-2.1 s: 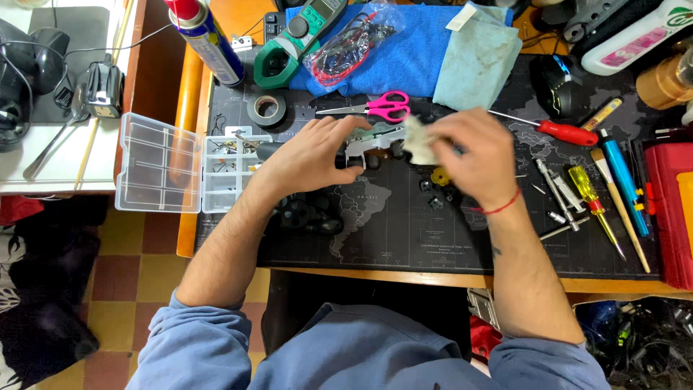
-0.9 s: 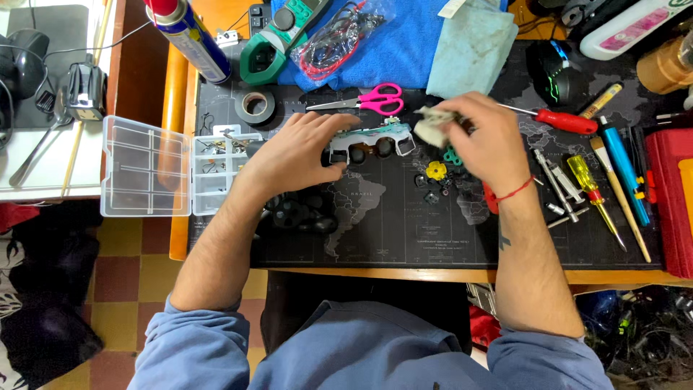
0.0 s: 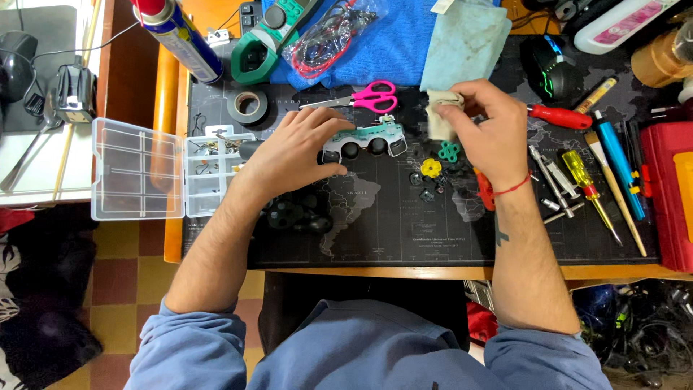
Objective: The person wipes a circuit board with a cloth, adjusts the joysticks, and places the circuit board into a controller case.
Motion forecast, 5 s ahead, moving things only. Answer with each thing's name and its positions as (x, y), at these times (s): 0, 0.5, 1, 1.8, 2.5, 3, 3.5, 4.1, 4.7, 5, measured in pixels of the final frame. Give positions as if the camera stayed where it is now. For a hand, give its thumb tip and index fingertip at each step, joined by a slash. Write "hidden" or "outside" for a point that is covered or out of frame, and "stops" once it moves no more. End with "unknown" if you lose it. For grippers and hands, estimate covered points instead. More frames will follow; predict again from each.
small beige cloth: (442, 113) (445, 102) (433, 57) stops
controller circuit board with joysticks: (363, 141) (365, 142) (365, 149) (365, 149) (369, 157) (371, 150) (378, 138) (369, 147) (365, 143) (371, 147)
left hand: (344, 177)/(349, 129) (343, 166)/(348, 125) (335, 170)/(354, 138) (334, 181)/(352, 136) (352, 182)/(350, 129) (345, 167)/(351, 134) (350, 181)/(348, 100) (340, 141)/(344, 126) (343, 139)/(343, 118) (347, 140)/(350, 118)
right hand: (437, 107)/(443, 96) (453, 100)/(459, 92) (423, 103)/(428, 69) (393, 166)/(395, 113) (393, 172)/(386, 127) (397, 158)/(394, 144) (406, 139)/(406, 133) (413, 138)/(399, 142) (397, 142)/(394, 108) (389, 152)/(389, 126)

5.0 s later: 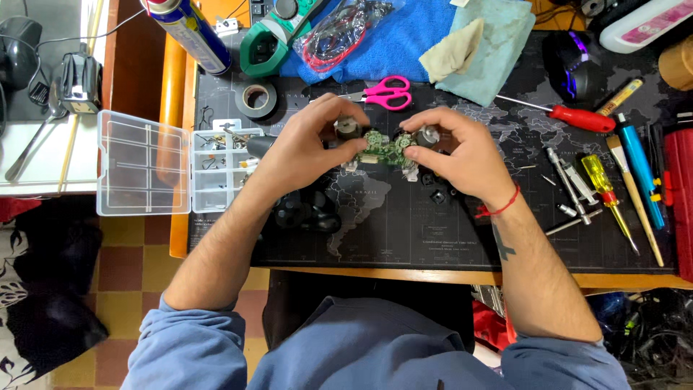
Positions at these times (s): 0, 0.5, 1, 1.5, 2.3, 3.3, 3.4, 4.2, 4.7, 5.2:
left hand: (361, 140)/(366, 117) (368, 155)/(380, 124) (371, 151)/(387, 125) (374, 150)/(386, 124) (375, 145)/(383, 125) (379, 154)/(383, 120) (383, 154)/(384, 121) (381, 151)/(384, 127) (380, 155)/(392, 130) (383, 157)/(387, 125)

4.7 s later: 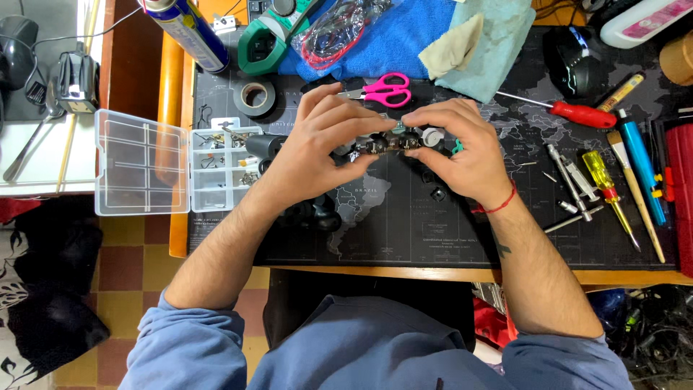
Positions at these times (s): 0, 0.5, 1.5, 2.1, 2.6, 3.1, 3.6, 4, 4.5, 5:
left hand: (379, 152)/(391, 127) (382, 154)/(385, 122) (371, 132)/(367, 121) (365, 156)/(359, 122) (360, 147)/(362, 112) (361, 144)/(366, 111) (350, 141)/(357, 110) (357, 138)/(364, 104) (352, 127)/(361, 96) (349, 129)/(364, 106)
right hand: (405, 144)/(405, 118) (404, 145)/(407, 116) (409, 137)/(409, 115) (417, 128)/(423, 101) (413, 137)/(405, 120) (415, 136)/(412, 112) (419, 129)/(419, 102) (417, 131)/(415, 108) (416, 133)/(415, 107) (430, 133)/(420, 131)

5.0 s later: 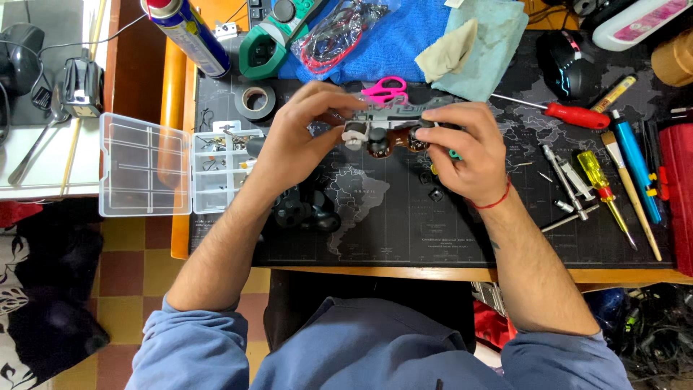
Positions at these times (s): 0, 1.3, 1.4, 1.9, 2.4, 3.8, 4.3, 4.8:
controller circuit board with joysticks: (390, 126) (380, 95) (380, 94) (396, 109) (388, 117) (385, 124) (384, 129) (384, 130)
left hand: (349, 129)/(363, 107) (360, 133)/(341, 92) (360, 134)/(341, 91) (371, 155)/(354, 115) (373, 134)/(374, 111) (372, 134)/(364, 119) (370, 130)/(367, 116) (356, 114)/(357, 102)
right hand: (427, 133)/(418, 131) (415, 123)/(416, 109) (416, 121)/(430, 104) (403, 134)/(401, 134) (386, 144)/(391, 137) (391, 142)/(392, 136) (389, 139)/(393, 134) (393, 146)/(391, 131)

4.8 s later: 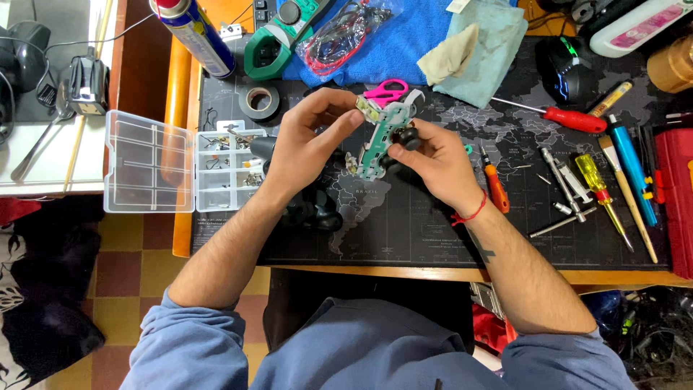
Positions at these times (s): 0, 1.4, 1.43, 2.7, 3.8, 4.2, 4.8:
controller circuit board with joysticks: (387, 131) (395, 121) (393, 122) (380, 117) (372, 118) (373, 119) (378, 120)
left hand: (360, 114)/(362, 103) (371, 127)/(376, 107) (373, 130)/(377, 108) (373, 135)/(372, 103) (368, 136)/(366, 109) (365, 136)/(361, 110) (366, 141)/(367, 116)
right hand: (395, 147)/(394, 132) (403, 131)/(405, 125) (399, 133)/(403, 126) (387, 146)/(388, 138) (392, 145)/(387, 148) (397, 141)/(381, 139) (392, 153)/(391, 145)

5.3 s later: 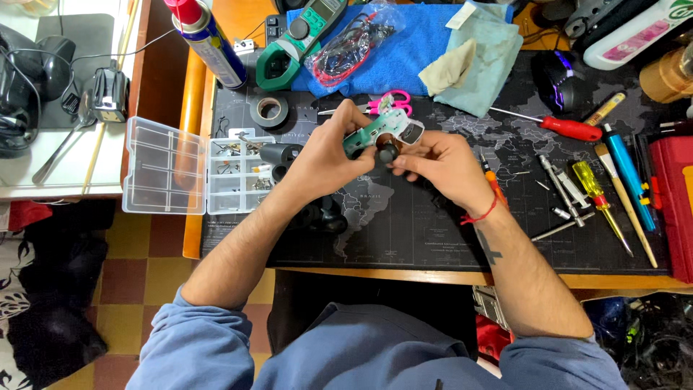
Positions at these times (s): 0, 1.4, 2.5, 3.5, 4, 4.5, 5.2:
controller circuit board with joysticks: (379, 132) (386, 150) (383, 150) (374, 146) stops
black controller back shell: (321, 218) (321, 218) (321, 218) (321, 218) (321, 218) (311, 224) (380, 176)
black controller front shell with button holes: (291, 177) (291, 177) (291, 177) (291, 177) (291, 177) (293, 186) (283, 160)
left hand: (368, 148)/(368, 125) (377, 153)/(379, 140) (364, 178)/(366, 144) (352, 163)/(352, 113) (291, 222)/(284, 196) (291, 233)/(283, 200) (293, 213)/(277, 185)
right hand: (399, 160)/(398, 153) (403, 167)/(400, 125) (403, 160)/(401, 130) (409, 140)/(412, 121) (391, 156)/(382, 151) (328, 239)/(320, 220) (424, 186)/(424, 185)

